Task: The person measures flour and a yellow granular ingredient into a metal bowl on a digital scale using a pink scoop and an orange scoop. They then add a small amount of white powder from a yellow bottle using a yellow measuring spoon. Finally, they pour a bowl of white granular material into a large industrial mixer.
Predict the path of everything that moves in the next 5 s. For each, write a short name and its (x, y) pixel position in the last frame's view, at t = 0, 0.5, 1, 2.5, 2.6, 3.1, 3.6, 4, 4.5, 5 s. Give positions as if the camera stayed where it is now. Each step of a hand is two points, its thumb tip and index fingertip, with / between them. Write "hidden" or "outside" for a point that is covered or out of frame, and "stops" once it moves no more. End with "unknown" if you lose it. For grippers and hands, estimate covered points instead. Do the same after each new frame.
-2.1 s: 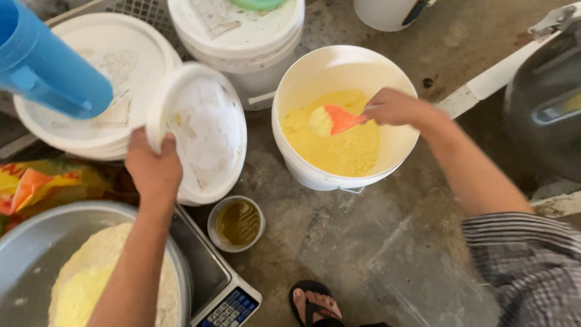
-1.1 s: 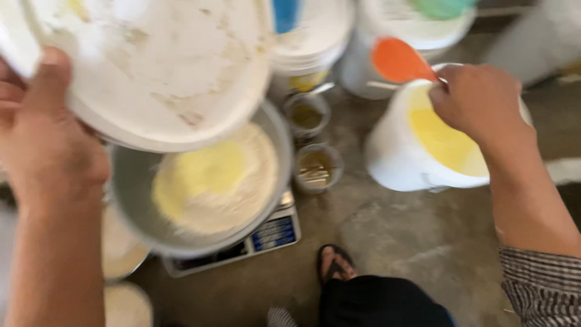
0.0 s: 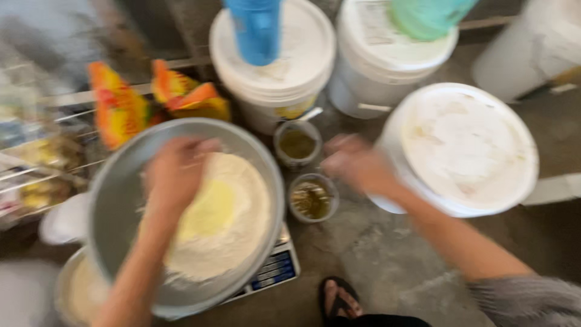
large metal bowl of flour: (186, 216) (207, 214) (531, 122) hidden hidden hidden hidden hidden (542, 110) (542, 110)
small yellow-labelled powder bottle: hidden hidden hidden hidden hidden hidden hidden outside (368, 307) (518, 103)
orange-yellow bottle cap: hidden hidden hidden outside outside outside outside outside outside (514, 148)
yellow measuring spoon: hidden hidden hidden hidden hidden hidden outside outside (364, 263) outside
left hand: (211, 149)/(200, 149) (97, 192)/(84, 198) (447, 75)/(423, 96) outside outside outside outside outside outside/(343, 321) (506, 64)/(515, 86)
right hand: (330, 167)/(336, 143) (296, 184)/(296, 160) outside outside outside outside outside outside outside/(338, 257) outside

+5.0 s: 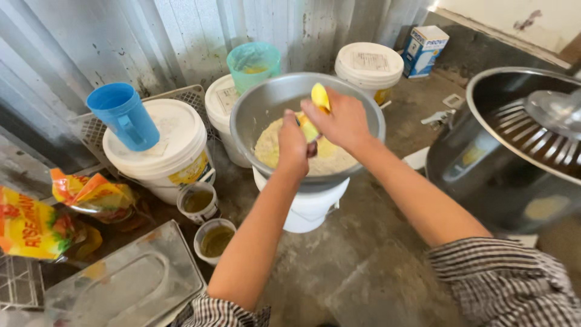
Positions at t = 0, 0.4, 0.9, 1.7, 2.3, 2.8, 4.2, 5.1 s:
small yellow-labelled powder bottle: (308, 129) (294, 113) (281, 102) (292, 106) (282, 103) (304, 110) (282, 99) (302, 110)
orange-yellow bottle cap: (260, 155) (303, 103) (302, 112) (279, 130) (271, 125) (286, 128) (270, 118) (283, 129)
yellow measuring spoon: (321, 100) (312, 101) (308, 113) (309, 103) (324, 106) (319, 109) (329, 120) (320, 114)
left hand: (285, 110)/(302, 120) (283, 97)/(298, 117) (262, 104)/(288, 111) (287, 88)/(293, 107) (273, 83)/(279, 102) (299, 90)/(299, 112) (270, 77)/(289, 87) (296, 95)/(294, 111)
right hand: (307, 106)/(321, 97) (301, 113)/(305, 95) (303, 126)/(309, 101) (321, 106)/(322, 98) (340, 106)/(336, 116) (323, 114)/(321, 110) (339, 121)/(341, 125) (329, 111)/(324, 119)

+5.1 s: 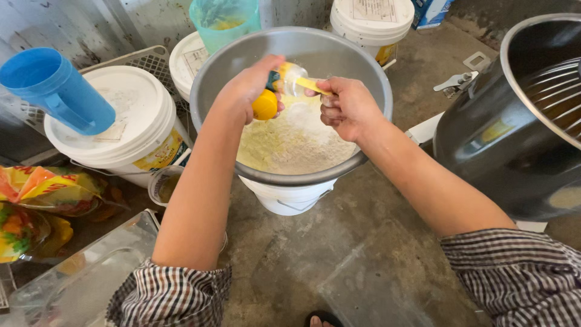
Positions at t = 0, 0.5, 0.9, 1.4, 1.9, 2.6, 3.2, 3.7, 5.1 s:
small yellow-labelled powder bottle: (288, 79) (260, 70) (434, 131) outside outside (523, 300) (232, 233) outside outside
orange-yellow bottle cap: (264, 105) (251, 104) (403, 161) hidden hidden (488, 296) (213, 270) outside hidden
yellow measuring spoon: (310, 85) (336, 86) (488, 194) outside outside outside (232, 230) outside outside
left hand: (279, 59)/(278, 80) (243, 50)/(262, 71) (443, 113)/(444, 139) outside outside (546, 296)/(535, 298) (207, 224)/(227, 236) outside outside
right hand: (322, 81)/(315, 92) (347, 93)/(349, 93) (523, 205)/(502, 212) outside outside outside (235, 252)/(229, 256) outside outside

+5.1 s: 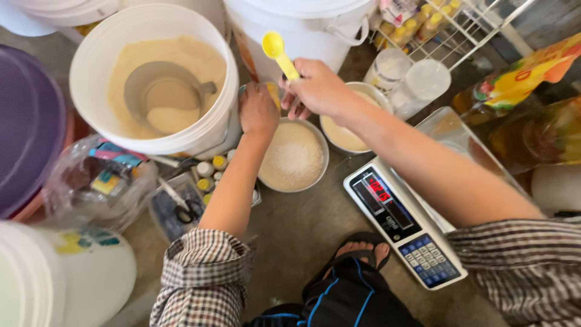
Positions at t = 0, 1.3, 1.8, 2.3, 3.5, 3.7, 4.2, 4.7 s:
yellow measuring spoon: (283, 60) (267, 88) (255, 93) (257, 94) (249, 87) (261, 77) (514, 140) outside
small yellow-labelled powder bottle: hidden hidden hidden hidden (255, 106) (256, 104) (472, 163) outside
orange-yellow bottle cap: hidden hidden hidden hidden hidden (270, 100) (397, 282) outside
left hand: (273, 100)/(266, 88) (262, 102)/(260, 92) (262, 100)/(255, 101) (260, 113)/(259, 114) (265, 107)/(243, 97) (269, 104)/(238, 94) (480, 151)/(472, 153) outside
right hand: (287, 83)/(285, 85) (272, 99)/(273, 87) (272, 95)/(274, 93) (272, 97)/(276, 93) (267, 91)/(268, 92) (267, 87)/(269, 87) (508, 145)/(493, 147) outside

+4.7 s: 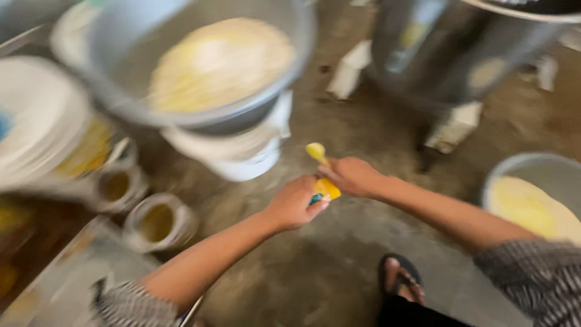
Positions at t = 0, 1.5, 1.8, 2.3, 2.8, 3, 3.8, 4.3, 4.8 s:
yellow measuring spoon: (320, 157) (580, 189) outside (580, 196) (542, 205) outside outside outside (535, 194)
small yellow-labelled powder bottle: (320, 193) (541, 200) (552, 196) (543, 195) (521, 181) (526, 180) (540, 184) (532, 187) (529, 189)
orange-yellow bottle cap: (331, 190) (556, 207) (566, 205) (571, 199) (549, 198) (516, 200) (524, 205) (512, 205) (509, 208)
left hand: (328, 204)/(321, 184) (559, 195)/(544, 190) (574, 189)/(557, 186) (548, 175)/(537, 201) (504, 167)/(527, 185) (508, 168)/(532, 187) (530, 171)/(548, 195) (523, 169)/(531, 194) (519, 174)/(531, 194)
right hand: (320, 170)/(325, 170) (576, 196)/(560, 206) outside/(571, 206) (577, 196)/outside (561, 211)/(559, 188) (580, 204)/outside outside outside (542, 208)/(560, 202)

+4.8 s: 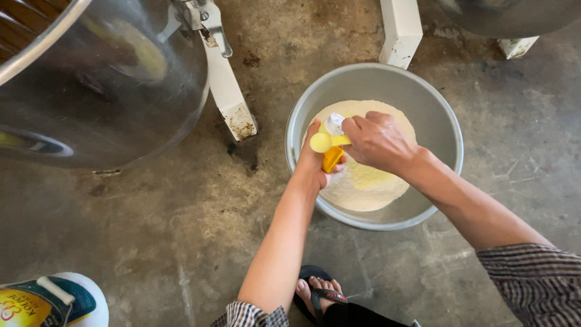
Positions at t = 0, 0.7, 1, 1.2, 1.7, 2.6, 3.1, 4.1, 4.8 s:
yellow measuring spoon: (333, 141) (365, 123) (333, 157) (326, 152) (307, 140) (274, 148) (276, 158) (264, 209) (251, 185)
small yellow-labelled powder bottle: (332, 128) (310, 159) (318, 153) (318, 150) (304, 154) (262, 165) (258, 183) (269, 207) (262, 196)
orange-yellow bottle cap: (332, 160) (301, 185) (312, 181) (312, 180) (308, 179) (272, 191) (252, 208) (269, 228) (266, 216)
left hand: (315, 120)/(337, 132) (302, 140)/(318, 156) (308, 138)/(322, 158) (300, 134)/(322, 155) (288, 139)/(311, 146) (248, 154)/(266, 154) (248, 165)/(262, 181) (264, 186)/(275, 202) (247, 176)/(270, 186)
right hand: (348, 149)/(354, 135) (370, 133)/(372, 126) (346, 167)/(343, 151) (337, 163)/(338, 150) (313, 154)/(325, 147) (281, 167)/(284, 161) (291, 161)/(288, 151) (273, 210)/(273, 190) (265, 184)/(273, 174)

